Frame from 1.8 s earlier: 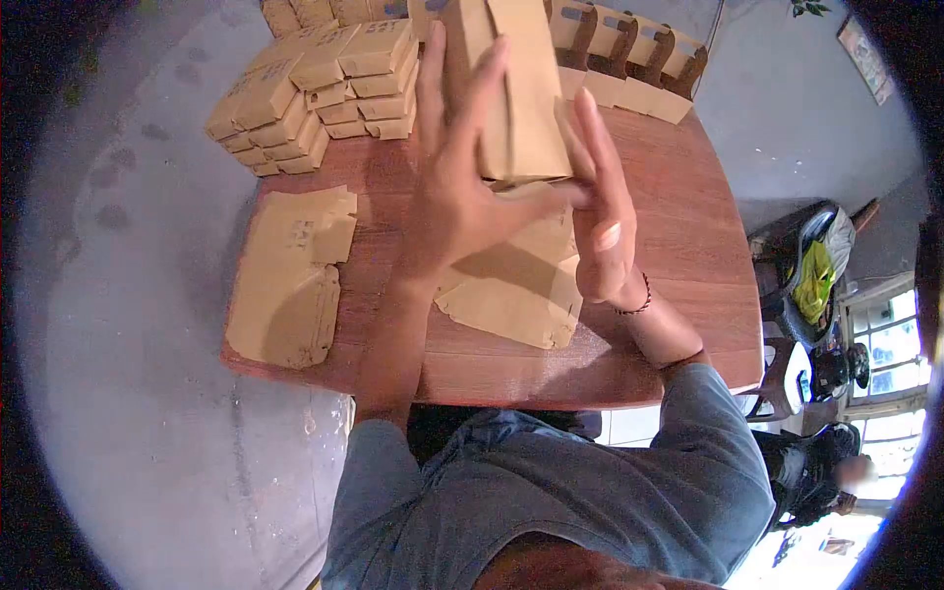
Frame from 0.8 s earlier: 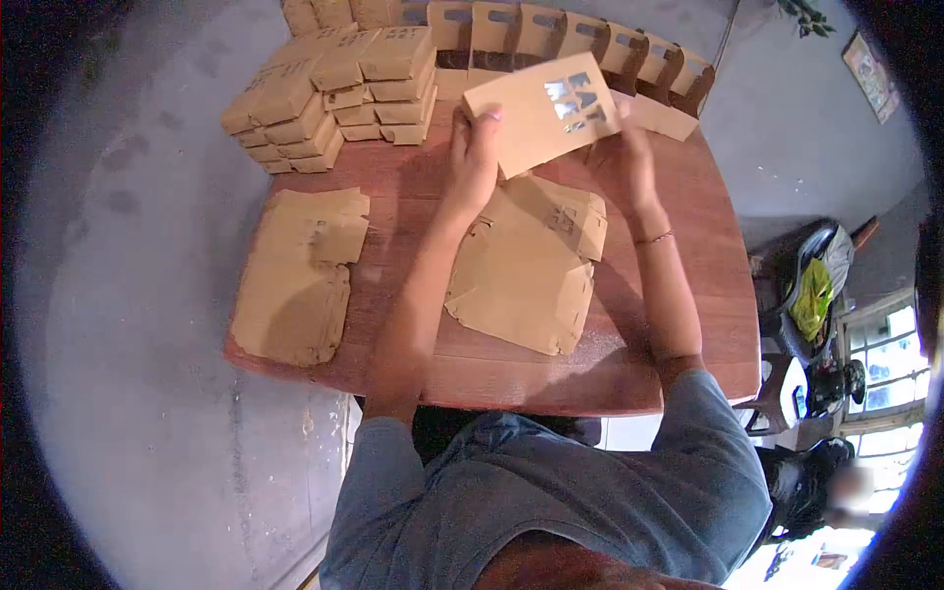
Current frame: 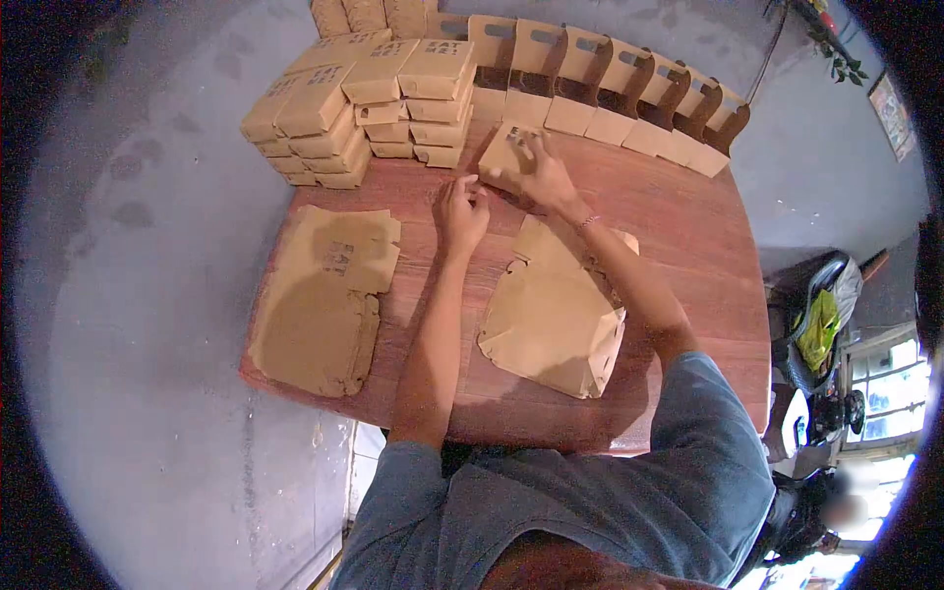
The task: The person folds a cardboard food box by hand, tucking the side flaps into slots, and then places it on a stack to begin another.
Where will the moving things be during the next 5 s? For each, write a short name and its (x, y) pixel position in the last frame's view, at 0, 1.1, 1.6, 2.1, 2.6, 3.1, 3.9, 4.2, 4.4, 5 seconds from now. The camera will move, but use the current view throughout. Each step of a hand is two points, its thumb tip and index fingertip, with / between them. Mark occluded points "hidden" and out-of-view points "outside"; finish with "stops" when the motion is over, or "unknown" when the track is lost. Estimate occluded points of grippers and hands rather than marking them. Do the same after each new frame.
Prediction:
closed cardboard food box: (510, 156) (495, 132) stops
foldable cardboard box blank: (555, 310) (555, 310) (572, 303) (567, 303) (596, 215) (571, 150) (604, 135) (602, 260) (612, 262) (600, 280)
left hand: (484, 191)/(472, 179) (516, 203)/(501, 191) (566, 390)/(610, 331) (564, 383)/(593, 342) (594, 248)/(596, 229) (421, 115)/(442, 113) (555, 169)/(526, 155) (600, 211)/(594, 199) (615, 215)/(604, 195) (571, 245)/(603, 230)
right hand: (497, 173)/(523, 135) (602, 211)/(604, 196) (633, 234)/(632, 228) (631, 238)/(630, 235) (673, 222)/(650, 215) (717, 172)/(741, 121) (720, 159)/(753, 130) (612, 255)/(612, 231) (627, 238)/(618, 235) (617, 242)/(614, 218)

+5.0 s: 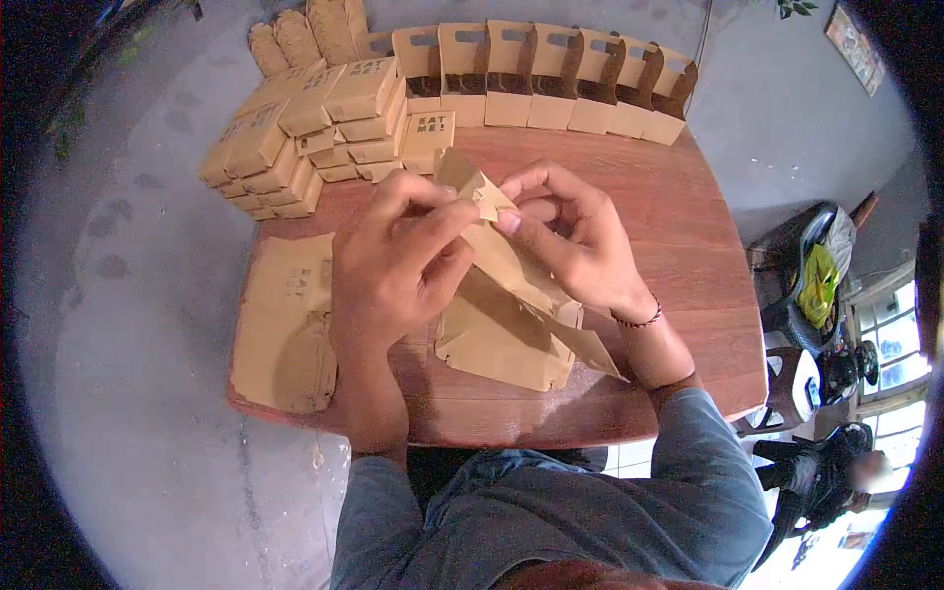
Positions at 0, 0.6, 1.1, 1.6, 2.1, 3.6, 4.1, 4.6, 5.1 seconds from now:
foldable cardboard box blank: (509, 265) (507, 278) (506, 268) (505, 275) (500, 266) (486, 255) (502, 225) (502, 189) (506, 194)
left hand: (447, 233)/(466, 211) (442, 221)/(471, 210) (454, 200)/(469, 179) (457, 198)/(456, 164) (460, 199)/(452, 170) (432, 183)/(422, 189) (493, 271)/(509, 226) (498, 237)/(495, 222) (479, 218)/(474, 204)
right hand: (499, 221)/(498, 198) (497, 220)/(497, 208) (496, 195)/(496, 181) (496, 206)/(492, 163) (497, 223)/(487, 163) (487, 239)/(496, 233) (515, 191)/(513, 194) (521, 208)/(525, 205) (507, 212)/(512, 207)

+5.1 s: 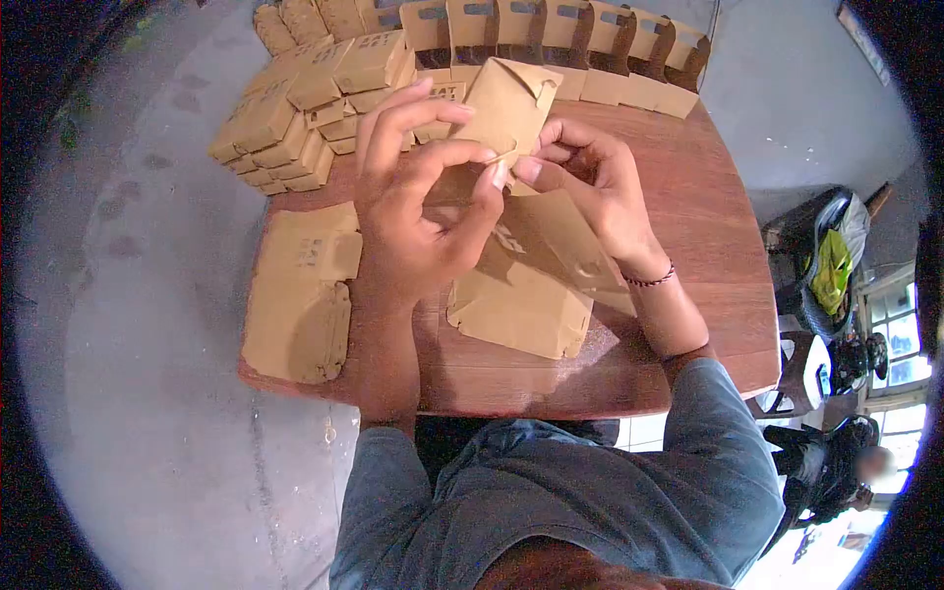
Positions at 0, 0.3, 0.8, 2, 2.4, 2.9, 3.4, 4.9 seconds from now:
foldable cardboard box blank: (516, 155) (520, 148) (534, 144) (499, 165) (499, 181) (517, 223) (517, 222) (342, 211)
left hand: (487, 170)/(481, 154) (494, 167)/(481, 151) (499, 170)/(494, 149) (488, 185)/(448, 78) (502, 191)/(475, 87) (500, 214)/(482, 135) (504, 209)/(493, 140) (302, 159)/(315, 133)
right hand: (516, 165)/(521, 161) (518, 171)/(522, 162) (521, 179)/(528, 163) (502, 209)/(533, 184) (509, 223)/(549, 187) (525, 206)/(540, 195) (544, 170)/(552, 184) (499, 228)/(489, 153)

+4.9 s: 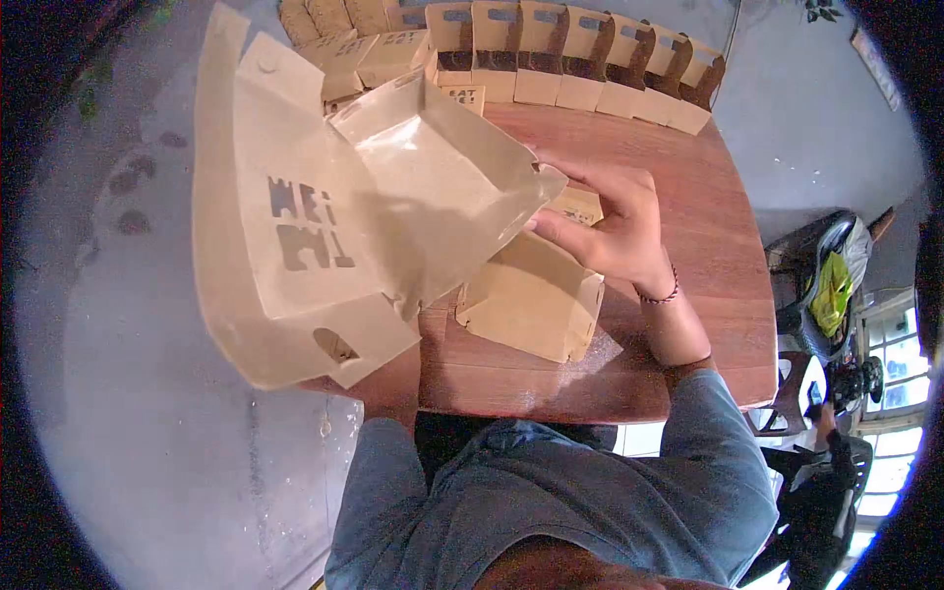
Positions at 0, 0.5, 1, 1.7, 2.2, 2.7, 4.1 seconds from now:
foldable cardboard box blank: (369, 199) (369, 179) (558, 116) (521, 201) (514, 212) (524, 225) (557, 214)
left hand: (329, 146)/(342, 122) (360, 124)/(379, 107) (309, 121)/(298, 106) (521, 163)/(515, 167) (514, 169)/(509, 175) (527, 183)/(518, 193) (553, 205)/(547, 198)
right hand: (526, 227)/(522, 154) (538, 189)/(542, 178) (619, 115)/(628, 117) (561, 154)/(566, 145) (553, 190)/(556, 179) (571, 215)/(571, 204) (569, 239)/(601, 234)

